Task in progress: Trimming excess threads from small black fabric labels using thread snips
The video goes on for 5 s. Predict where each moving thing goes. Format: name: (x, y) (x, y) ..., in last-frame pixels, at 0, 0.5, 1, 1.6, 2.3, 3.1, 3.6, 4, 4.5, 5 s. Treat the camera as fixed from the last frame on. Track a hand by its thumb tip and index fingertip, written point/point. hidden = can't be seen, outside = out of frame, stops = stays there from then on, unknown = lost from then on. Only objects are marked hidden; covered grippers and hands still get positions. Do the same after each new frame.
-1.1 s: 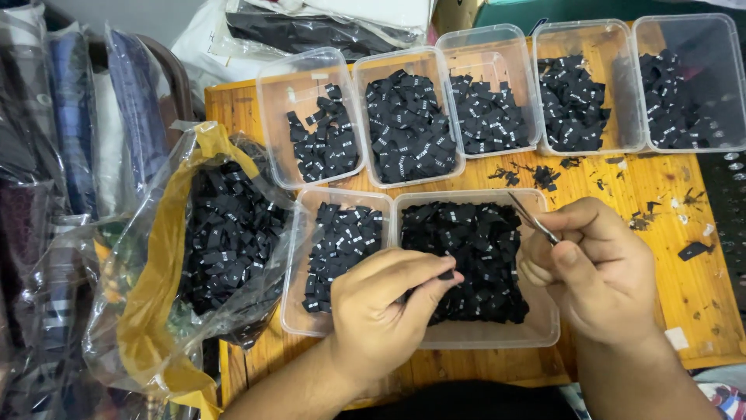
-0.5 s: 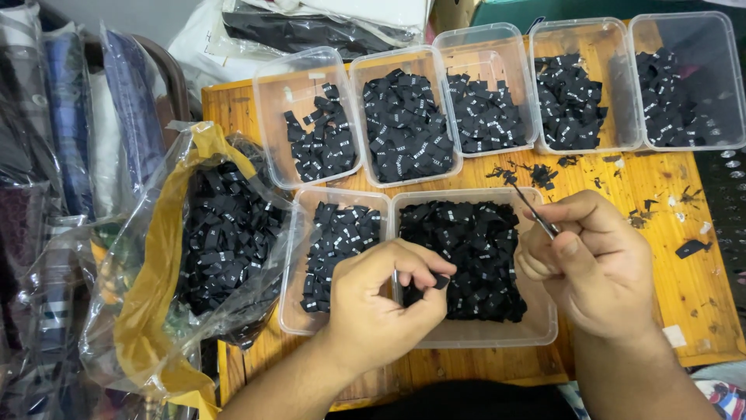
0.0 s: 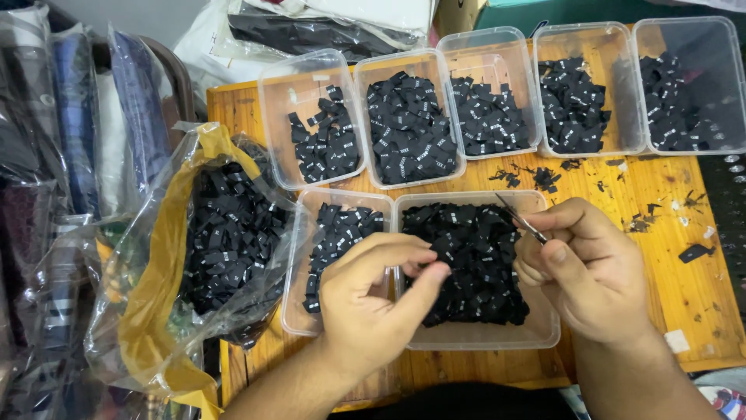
metal thread snips: (532, 230) (499, 264) (490, 269) (484, 271) (482, 274) stops
small black fabric label: (438, 259) (420, 244) (427, 259) (426, 259) (423, 261) stops
left hand: (444, 265)/(433, 260) (421, 255)/(418, 240) (424, 266)/(423, 269) (425, 266)/(423, 263) (420, 267)/(421, 264) (427, 270)/(427, 270) (425, 272)/(428, 275) (420, 269)/(420, 269) stops
right hand: (553, 248)/(532, 228) (509, 279)/(494, 255) (499, 282)/(488, 263) (494, 284)/(483, 266) (492, 288)/(483, 267) (490, 292)/(480, 265) (489, 295)/(480, 269) (495, 291)/(486, 270) (487, 294)/(477, 271) (487, 293)/(477, 269)

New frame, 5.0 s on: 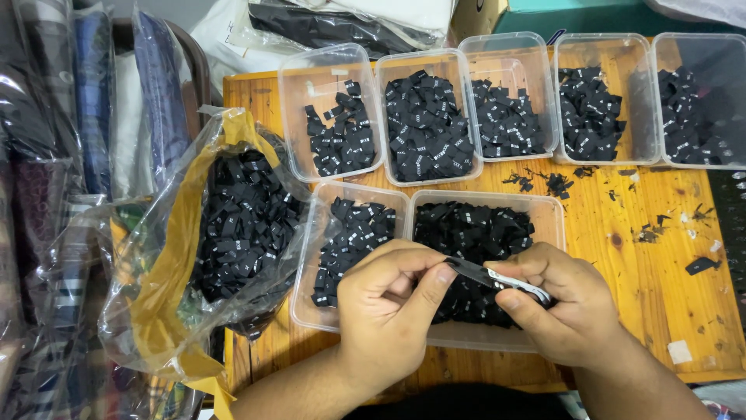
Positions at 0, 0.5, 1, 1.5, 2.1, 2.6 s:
left hand: (445, 266)/(448, 266) (449, 266)/(448, 269) (455, 271)/(456, 278) stops

